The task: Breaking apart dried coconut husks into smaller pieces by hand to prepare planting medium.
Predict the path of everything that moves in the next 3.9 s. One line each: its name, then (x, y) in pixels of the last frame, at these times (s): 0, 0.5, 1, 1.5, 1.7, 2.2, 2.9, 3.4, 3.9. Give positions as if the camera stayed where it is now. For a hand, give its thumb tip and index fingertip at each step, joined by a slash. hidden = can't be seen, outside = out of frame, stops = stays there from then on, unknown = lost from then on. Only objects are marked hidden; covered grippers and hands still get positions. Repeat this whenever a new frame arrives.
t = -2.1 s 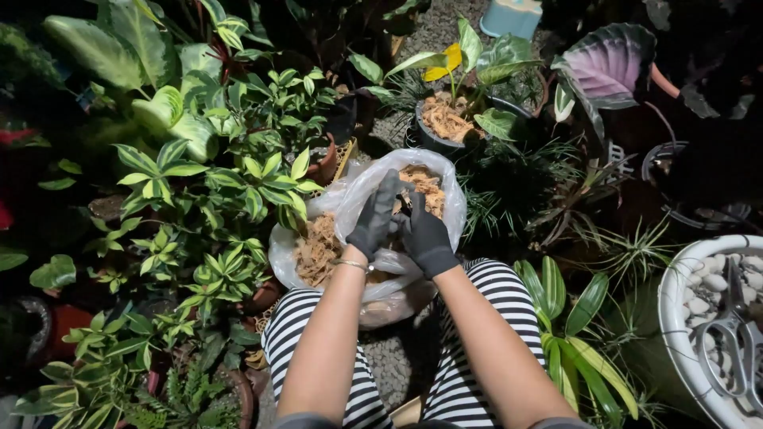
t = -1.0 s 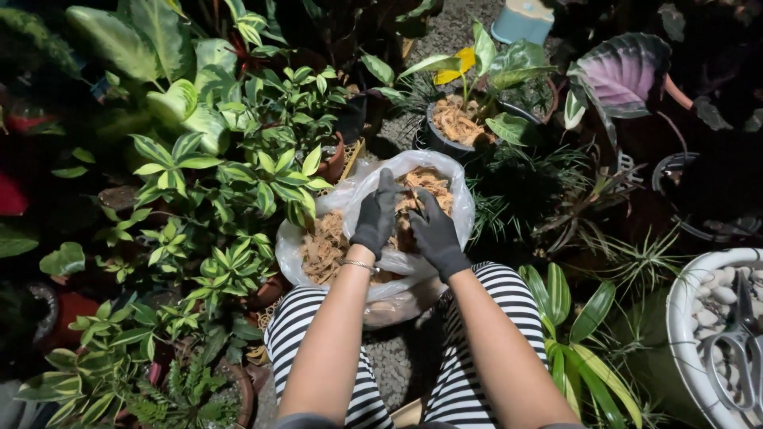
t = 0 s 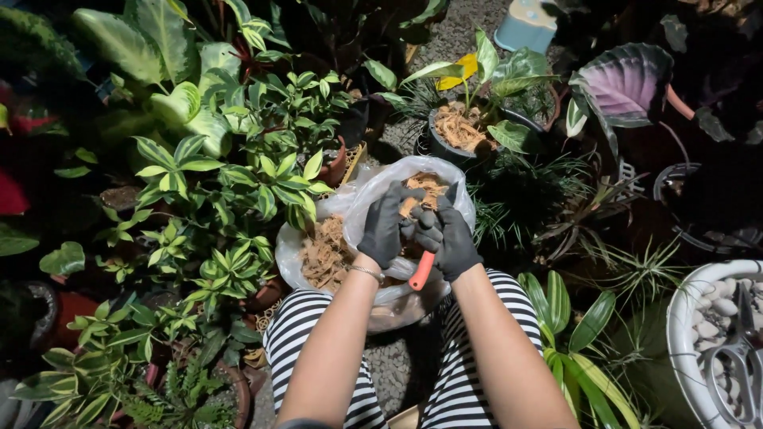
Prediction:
orange-handled knife: (427, 260) hidden hidden hidden hidden hidden hidden (460, 274) hidden
left hand: (400, 179)/(416, 190) (394, 177)/(407, 175) (413, 183)/(415, 180) (394, 184)/(408, 179) (412, 191)/(415, 187) (420, 187)/(419, 199) (428, 191)/(421, 192) (409, 190)/(401, 217) (396, 178)/(404, 198)
right hand: (434, 201)/(429, 204) (432, 198)/(423, 208) (407, 222)/(411, 187) (409, 227)/(415, 192) (408, 228)/(417, 194) (408, 232)/(422, 197) (409, 233)/(423, 201) (403, 233)/(421, 202) (429, 208)/(418, 202)

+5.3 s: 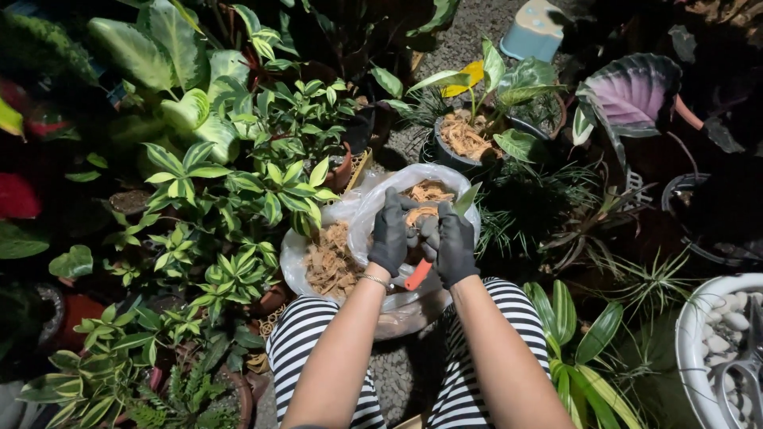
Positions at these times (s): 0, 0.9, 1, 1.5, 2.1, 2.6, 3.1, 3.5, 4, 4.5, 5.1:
orange-handled knife: (432, 253) hidden hidden hidden hidden hidden (431, 275) hidden hidden hidden hidden
piece of coconut husk: (421, 216) (398, 213) (399, 212) (404, 211) (411, 215) (412, 215) (405, 211) (406, 210) (408, 210) (413, 214) (418, 215)
left hand: (387, 190)/(411, 203) (392, 203)/(403, 195) (392, 200)/(404, 193) (395, 176)/(399, 193) (413, 194)/(408, 190) (413, 192)/(410, 195) (385, 188)/(400, 198) (386, 182)/(403, 191) (391, 184)/(404, 199) (412, 205)/(403, 203) (411, 206)/(401, 217)
right hand: (445, 199)/(438, 214) (405, 213)/(403, 187) (407, 222)/(411, 187) (413, 226)/(418, 191) (412, 223)/(419, 195) (414, 216)/(409, 198) (410, 222)/(413, 194) (407, 233)/(408, 202) (407, 222)/(405, 199) (411, 225)/(412, 198) (420, 226)/(417, 203)

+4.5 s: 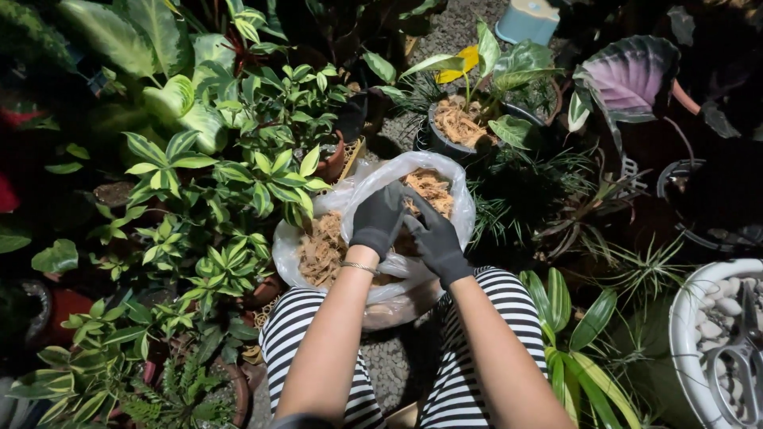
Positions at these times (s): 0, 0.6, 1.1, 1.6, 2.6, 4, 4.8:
orange-handled knife: hidden hidden (435, 278) (425, 240) (436, 283) (424, 268) hidden
left hand: (408, 195)/(398, 193) (406, 197)/(397, 208) (409, 196)/(403, 187) (390, 175)/(399, 185) (394, 189)/(405, 185) (395, 178)/(410, 178) (387, 168)/(400, 174)
right hand: (407, 216)/(408, 188) (416, 217)/(413, 193) (416, 203)/(415, 194) (444, 189)/(427, 220) (419, 200)/(405, 184) (411, 212)/(412, 187) (402, 213)/(400, 187)

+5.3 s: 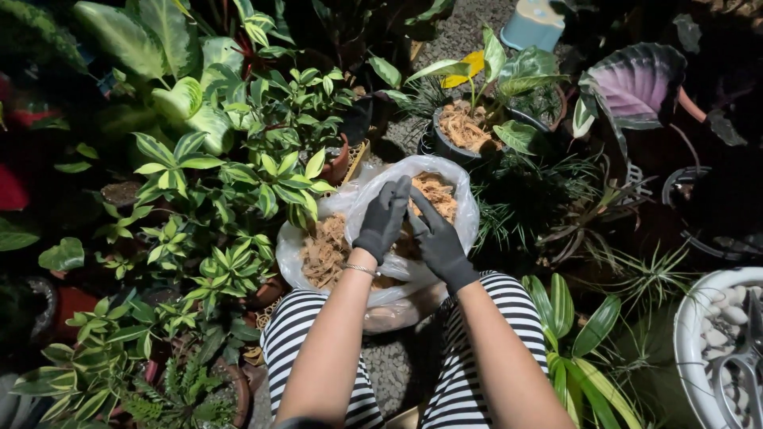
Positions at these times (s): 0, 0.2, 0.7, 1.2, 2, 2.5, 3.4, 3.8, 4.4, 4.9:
orange-handled knife: hidden hidden (440, 282) (437, 279) (434, 275) (431, 265) (427, 245) (429, 243) (427, 266) hidden
piece of coconut husk: (412, 206) (410, 204) (404, 200) (407, 193) (410, 195) (409, 197) (412, 199) (412, 198) (396, 198) (401, 199)
left hand: (414, 182)/(399, 187) (409, 191)/(399, 195) (396, 171)/(406, 188) (401, 185)/(399, 184) (404, 177)/(404, 203) (399, 187)/(408, 211) (388, 174)/(404, 194) (384, 178)/(410, 189) (376, 177)/(389, 172) (389, 177)/(391, 178)
right hand: (414, 222)/(413, 194) (412, 218)/(412, 188) (411, 210)/(406, 184) (399, 236)/(420, 187) (419, 212)/(422, 178) (407, 205)/(410, 196) (427, 183)/(419, 184) (441, 187)/(425, 186) (420, 203)/(413, 182) (404, 206)/(404, 178)

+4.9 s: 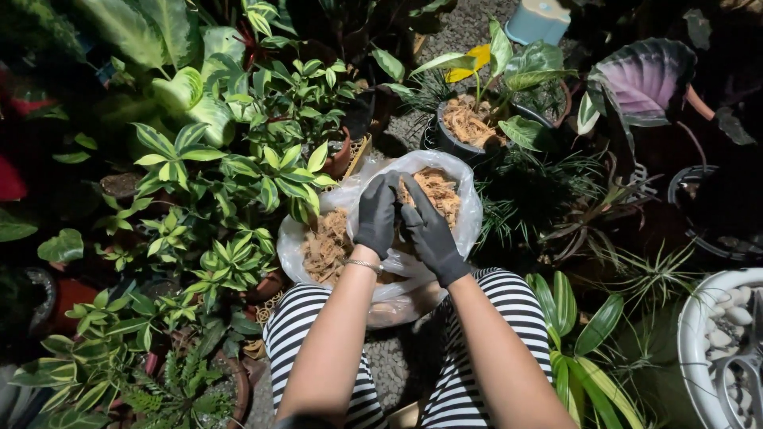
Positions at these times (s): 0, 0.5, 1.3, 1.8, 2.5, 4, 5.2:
orange-handled knife: hidden hidden hidden (434, 278) hidden (435, 243) hidden
piece of coconut husk: (404, 195) (406, 197) (406, 201) (407, 198) (407, 198) (423, 194) (404, 200)
left hand: (393, 173)/(395, 175) (395, 184)/(403, 175) (387, 169)/(398, 171) (378, 170)/(408, 177) (402, 188)/(400, 190) (414, 188)/(409, 184) (396, 173)/(407, 174)
right hand: (407, 203)/(408, 174) (410, 207)/(415, 179) (402, 219)/(404, 195) (415, 211)/(415, 184) (409, 218)/(415, 183) (440, 192)/(433, 202) (421, 205)/(415, 181)

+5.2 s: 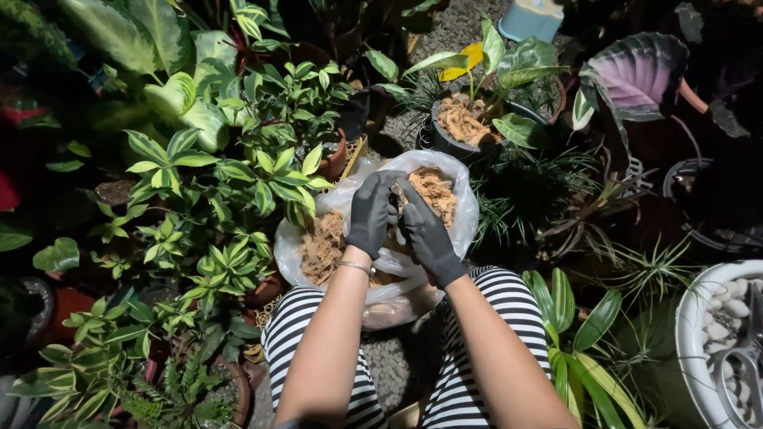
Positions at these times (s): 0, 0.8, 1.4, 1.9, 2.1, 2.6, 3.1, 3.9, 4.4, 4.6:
piece of coconut husk: (398, 199) (405, 202) (409, 201) (412, 199) (412, 190) (406, 185) (410, 197) hidden hidden hidden
left hand: (390, 173)/(401, 173) (399, 183)/(411, 178) (400, 176)/(407, 177) (402, 173)/(413, 167) (395, 175)/(399, 171) (404, 188)/(397, 168) (407, 197)/(405, 182) (390, 189)/(391, 161) (375, 221)/(349, 195) (394, 208)/(378, 195)
right hand: (416, 204)/(409, 181) (406, 212)/(405, 190) (418, 203)/(414, 186) (418, 211)/(414, 187) (409, 217)/(423, 183) (416, 198)/(414, 179) (413, 210)/(410, 192) (447, 194)/(446, 186) (452, 203)/(464, 196) (457, 190)/(465, 191)

